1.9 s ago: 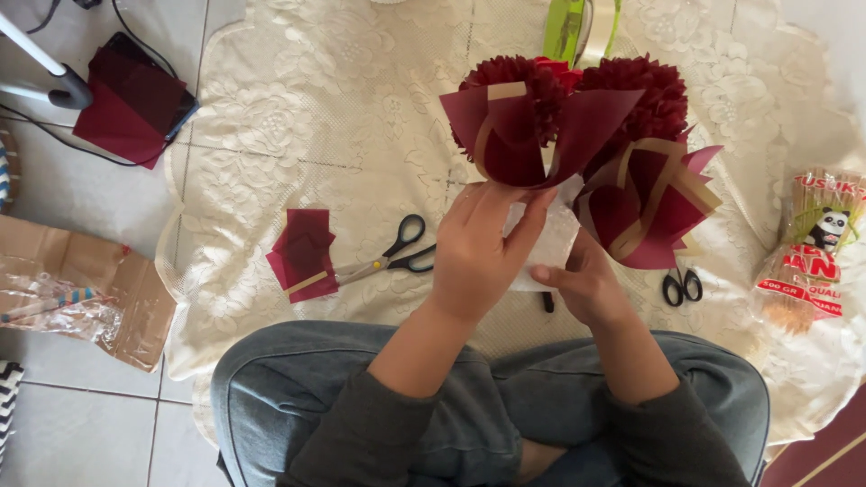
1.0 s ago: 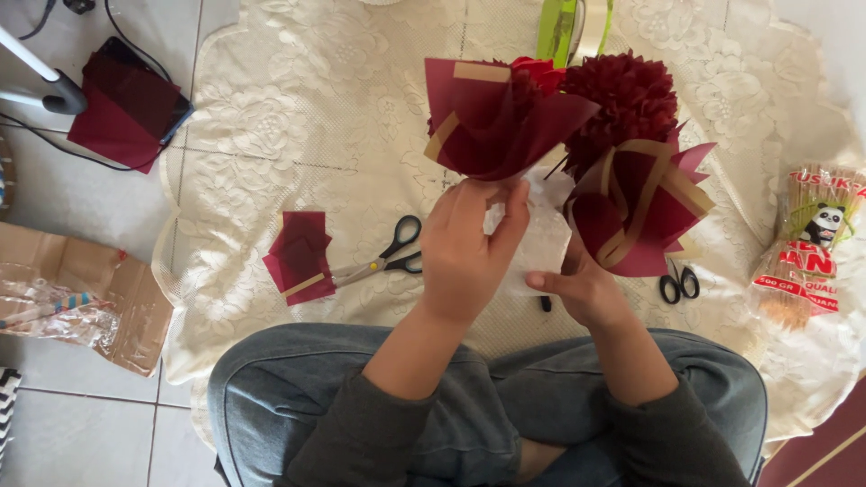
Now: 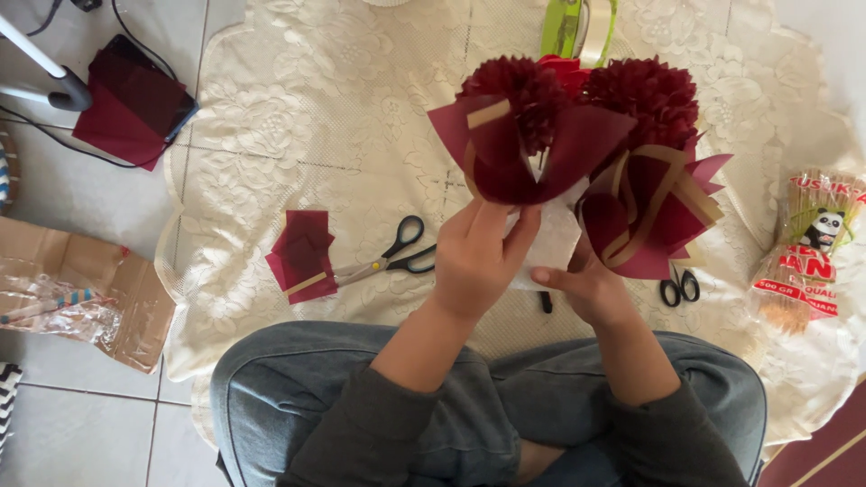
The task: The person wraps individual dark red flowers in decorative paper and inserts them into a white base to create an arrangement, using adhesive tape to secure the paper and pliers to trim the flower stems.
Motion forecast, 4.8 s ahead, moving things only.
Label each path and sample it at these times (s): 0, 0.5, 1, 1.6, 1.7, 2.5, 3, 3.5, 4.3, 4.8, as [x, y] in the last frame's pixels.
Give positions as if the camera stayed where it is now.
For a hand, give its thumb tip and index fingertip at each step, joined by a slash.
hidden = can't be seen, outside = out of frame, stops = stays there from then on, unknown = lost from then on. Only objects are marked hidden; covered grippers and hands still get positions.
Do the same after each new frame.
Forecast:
white foam base with dark red flowers: [555, 234] [553, 252] [550, 255] [554, 246] [555, 246] [550, 240] [542, 233] [534, 234] stops
folded maroon paper cone with gold trim: [525, 152] [545, 187] [552, 191] [548, 186] [548, 184] [559, 164] [557, 146] [505, 120] [514, 118] [489, 115]
left hand: [536, 194]/[527, 203] [526, 205]/[521, 234] [528, 214]/[525, 222] [541, 203]/[534, 201] [542, 204]/[535, 200] [538, 200]/[537, 183] [539, 187]/[535, 176] [526, 176]/[511, 183] [523, 181]/[511, 188] [527, 173]/[510, 179]
right hand: [521, 273]/[532, 208] [531, 271]/[544, 195] [518, 270]/[535, 238] [531, 268]/[548, 192] [528, 268]/[544, 194] [534, 260]/[545, 191] [539, 240]/[536, 226] [522, 247]/[527, 221] [526, 255]/[523, 235] [529, 264]/[528, 236]

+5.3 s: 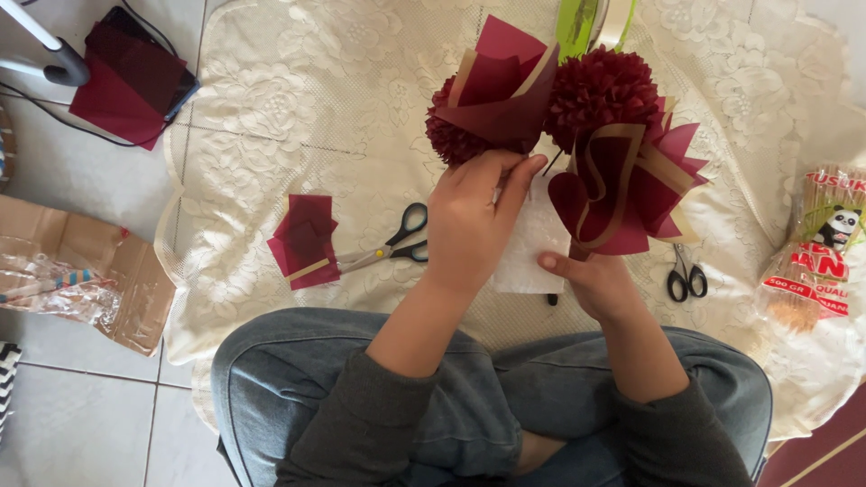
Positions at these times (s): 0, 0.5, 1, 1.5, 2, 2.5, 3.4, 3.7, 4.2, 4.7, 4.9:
white foam base with dark red flowers: [540, 231] [544, 234] [547, 231] [549, 232] [555, 230] [560, 229] [559, 228] [555, 232] [567, 262] [555, 245] [554, 245]
folded maroon paper cone with gold trim: [501, 95] [517, 101] [518, 112] [534, 114] [538, 119] [544, 147] [522, 166] [524, 166] [591, 197] [584, 188] [582, 188]
left hand: [545, 160]/[526, 172] [552, 169]/[536, 180] [549, 170]/[536, 180] [560, 171]/[544, 177] [562, 179]/[547, 183] [573, 177]/[567, 163] [550, 188]/[531, 190] [558, 191]/[535, 180] [583, 215]/[575, 179] [560, 192]/[572, 190] [555, 191]/[567, 190]
right hand: [541, 255]/[555, 191] [544, 255]/[552, 201] [542, 255]/[545, 220] [544, 259]/[555, 203] [555, 259]/[565, 217] [549, 246]/[561, 204] [546, 246]/[559, 202] [546, 246]/[559, 203] [560, 242]/[571, 209] [559, 243]/[579, 186] [562, 243]/[583, 185]

